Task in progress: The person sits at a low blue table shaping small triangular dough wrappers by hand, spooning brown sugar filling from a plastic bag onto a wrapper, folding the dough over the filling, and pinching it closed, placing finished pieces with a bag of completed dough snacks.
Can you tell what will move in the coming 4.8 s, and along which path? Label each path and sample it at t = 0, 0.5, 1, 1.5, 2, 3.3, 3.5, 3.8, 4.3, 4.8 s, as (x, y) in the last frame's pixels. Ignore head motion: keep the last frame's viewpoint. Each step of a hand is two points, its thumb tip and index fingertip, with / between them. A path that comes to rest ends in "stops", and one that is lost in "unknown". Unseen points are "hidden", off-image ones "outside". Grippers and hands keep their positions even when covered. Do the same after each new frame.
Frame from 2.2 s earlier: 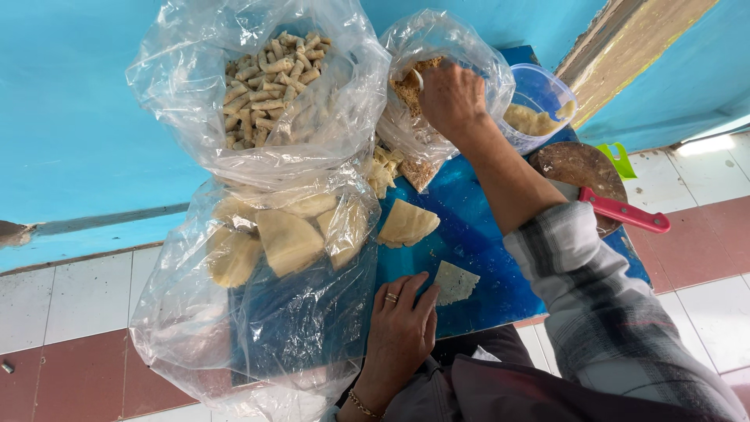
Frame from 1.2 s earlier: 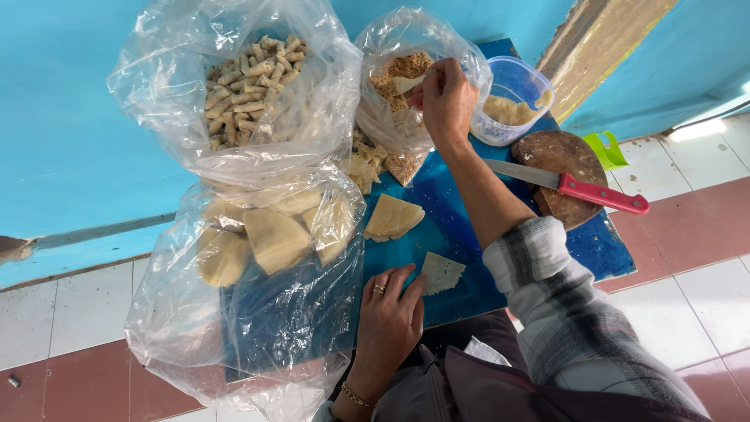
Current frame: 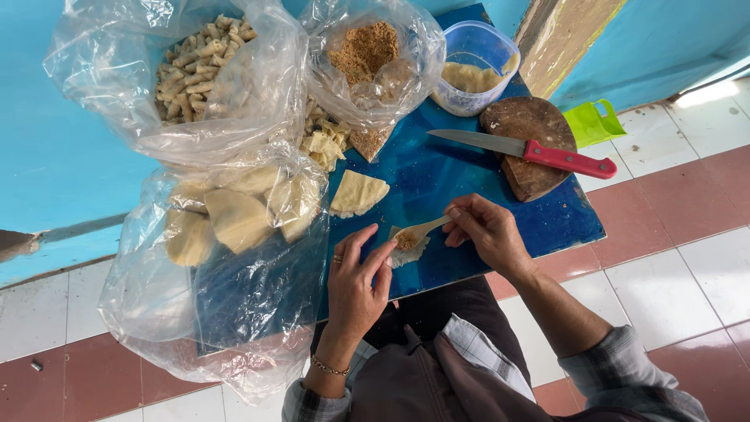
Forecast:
small pale plastic spoon: (427, 227) (426, 231) (424, 231) (422, 230) (425, 198) hidden hidden (376, 67) stops
left hand: (388, 260)/(393, 241) (396, 268)/(403, 248) (397, 269)/(404, 248) (401, 271)/(409, 254) (392, 268)/(389, 244) (382, 257)/(375, 260) (382, 254)/(375, 255) (383, 261)/(375, 265) (384, 256)/(376, 258) (402, 258)/(396, 246)
right hand: (457, 211)/(449, 214) (455, 216)/(448, 215) (456, 214)/(448, 214) (456, 212)/(448, 212) (463, 177)/(453, 180) (420, 239)/(426, 233) (421, 241)/(427, 233) (418, 245)/(421, 234) (417, 248)/(417, 234) (415, 259)/(411, 243)

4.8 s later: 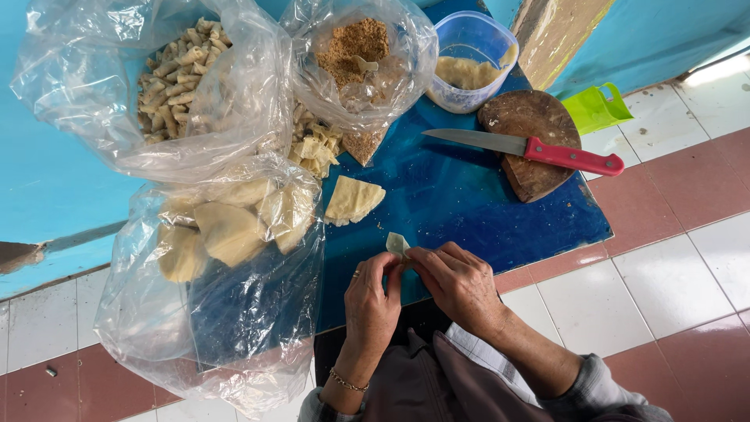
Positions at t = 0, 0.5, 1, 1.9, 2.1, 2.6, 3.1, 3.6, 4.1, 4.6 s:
triangular dough wrapper: (398, 247) (395, 246) (395, 247) (393, 243) (395, 243) (390, 245) (387, 240) (379, 221) hidden hidden
left hand: (402, 265)/(395, 254) (394, 259)/(390, 256) (401, 262)/(396, 257) (394, 251)/(389, 252) (391, 249)/(386, 252) (388, 249)/(385, 250) (388, 244)/(385, 241) (358, 255)/(366, 247) (346, 259)/(353, 246) (364, 253)/(367, 239)
right hand: (416, 268)/(410, 251) (405, 261)/(401, 253) (402, 256)/(403, 247) (402, 254)/(402, 244) (400, 258)/(401, 248) (399, 251)/(399, 242) (413, 253)/(394, 232) (386, 234)/(375, 208) (219, 111)/(207, 90) (358, 203)/(353, 198)

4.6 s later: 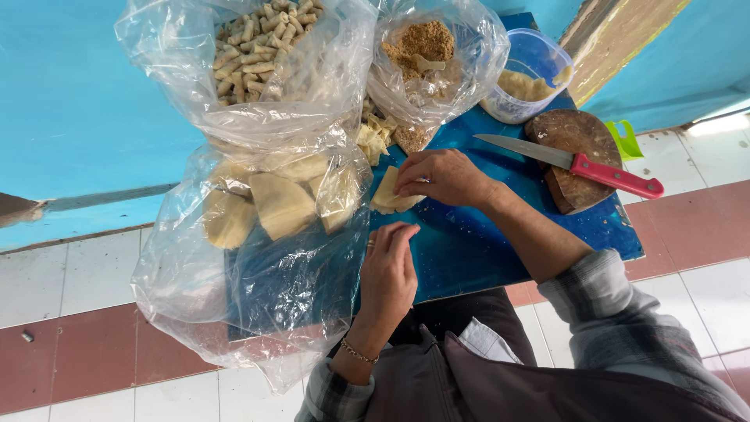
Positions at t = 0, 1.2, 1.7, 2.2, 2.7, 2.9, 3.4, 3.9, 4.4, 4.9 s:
triangular dough wrapper: (395, 191) (417, 217) (446, 300) (462, 306) (446, 308) (458, 318) (442, 299) (427, 322) (426, 270) (431, 244)
torn dough wrapper piece: hidden hidden hidden hidden hidden hidden (462, 265) (464, 219) hidden hidden
left hand: (408, 243)/(414, 229) (395, 227)/(408, 204) (435, 295)/(433, 276) (458, 313)/(456, 252) (445, 319)/(435, 271) (451, 322)/(447, 271) (429, 316)/(425, 272) (418, 313)/(416, 298) (411, 270)/(417, 256) (423, 253)/(423, 231)
right hand: (404, 195)/(400, 190) (450, 234)/(435, 223) (451, 285)/(447, 269) (467, 302)/(465, 280) (463, 325)/(469, 302) (460, 314)/(459, 303) (478, 242)/(470, 245) (473, 203)/(463, 203) (368, 108)/(368, 101) (451, 250)/(442, 229)

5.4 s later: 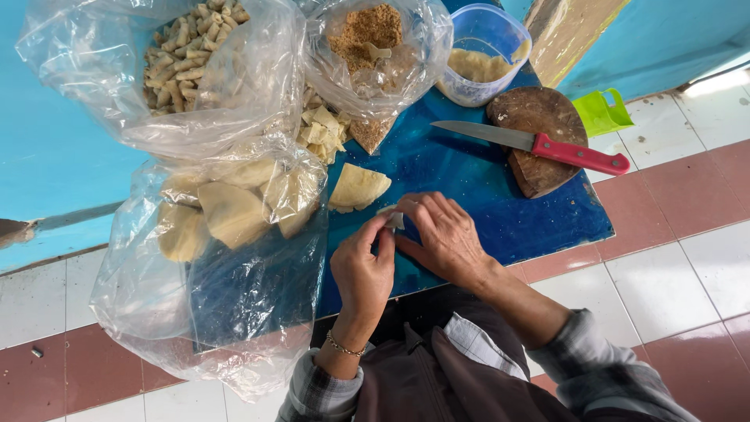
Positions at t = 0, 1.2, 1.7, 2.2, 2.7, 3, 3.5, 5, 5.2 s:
triangular dough wrapper: (393, 219) (401, 239) stops
left hand: (388, 225)/(388, 211) (393, 271)/(390, 255) (396, 272)/(391, 256) (396, 272)/(392, 254) (394, 267)/(389, 251) (394, 267)/(390, 249) (387, 259)/(382, 250) stops
right hand: (401, 238)/(403, 209) (468, 91)/(466, 58) (458, 107)/(457, 75) (466, 105)/(473, 71) (435, 228)/(399, 217) (431, 241)/(395, 227) (432, 236)/(394, 229) (381, 39)/(385, 50) (391, 35)/(389, 36)

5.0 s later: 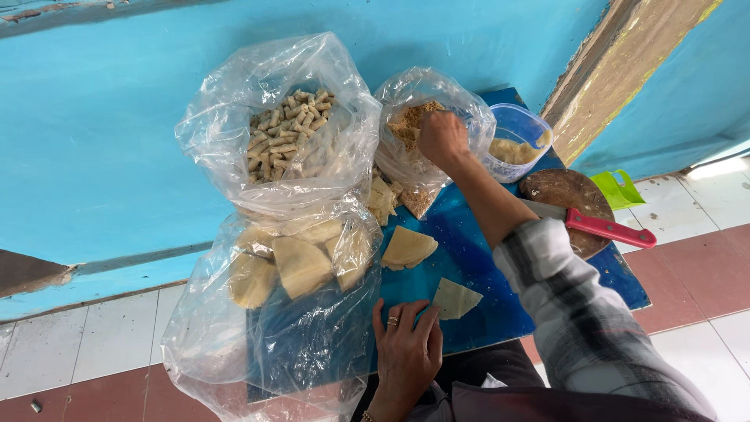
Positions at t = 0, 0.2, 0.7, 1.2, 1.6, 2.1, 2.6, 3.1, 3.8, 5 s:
small pale plastic spoon: (417, 134) (427, 130) (432, 133) (426, 132) (436, 134) (434, 142) (467, 266) (473, 291) (468, 290) (421, 142)
left hand: (435, 322)/(435, 311) (436, 324)/(436, 312) (436, 322)/(435, 311) (434, 321)/(434, 310) (434, 322)/(434, 310) (432, 321)/(434, 309) (432, 309)/(431, 295) (453, 316)/(443, 281) (453, 317)/(443, 283) (435, 313)/(430, 312)
right hand: (427, 127)/(429, 135) (439, 126)/(437, 126) (447, 130)/(443, 127) (440, 130)/(435, 127) (446, 132)/(441, 128) (457, 140)/(447, 139) (497, 260)/(485, 261) (504, 296)/(490, 284) (511, 296)/(498, 288) (480, 304)/(484, 298)

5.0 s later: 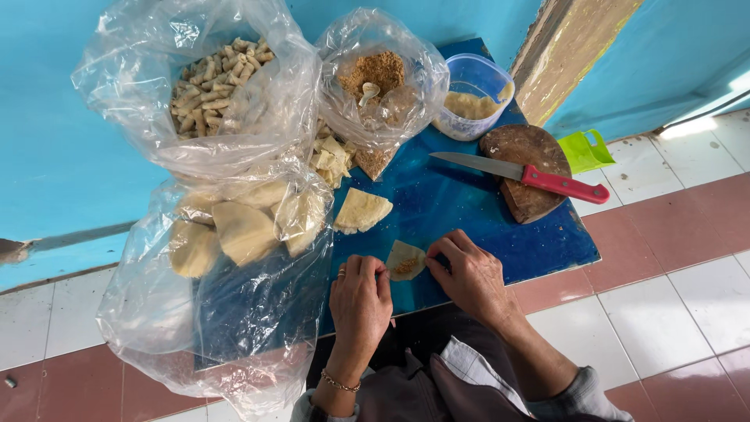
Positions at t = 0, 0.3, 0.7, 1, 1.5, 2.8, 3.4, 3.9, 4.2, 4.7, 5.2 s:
triangular dough wrapper: (405, 261) (404, 261) (405, 260) (403, 256) (400, 256) (399, 253) (399, 252) (398, 249) (399, 241) (376, 255) hidden
left hand: (385, 272)/(379, 271) (393, 272)/(386, 268) (405, 282)/(398, 262) (401, 276)/(399, 269) (399, 264)/(395, 261) (396, 258)/(389, 254) (398, 256)/(395, 248) (399, 251)/(392, 236) (397, 245)/(397, 239) (368, 259)/(375, 261) (367, 300)/(367, 294)
right hand: (428, 262)/(433, 256) (421, 270)/(427, 258) (421, 280)/(418, 257) (411, 280)/(411, 264) (406, 265)/(410, 258) (411, 268)/(408, 257) (410, 259)/(406, 244) (414, 254)/(407, 242) (412, 255)/(405, 236) (391, 263)/(375, 244) (291, 163)/(282, 149)

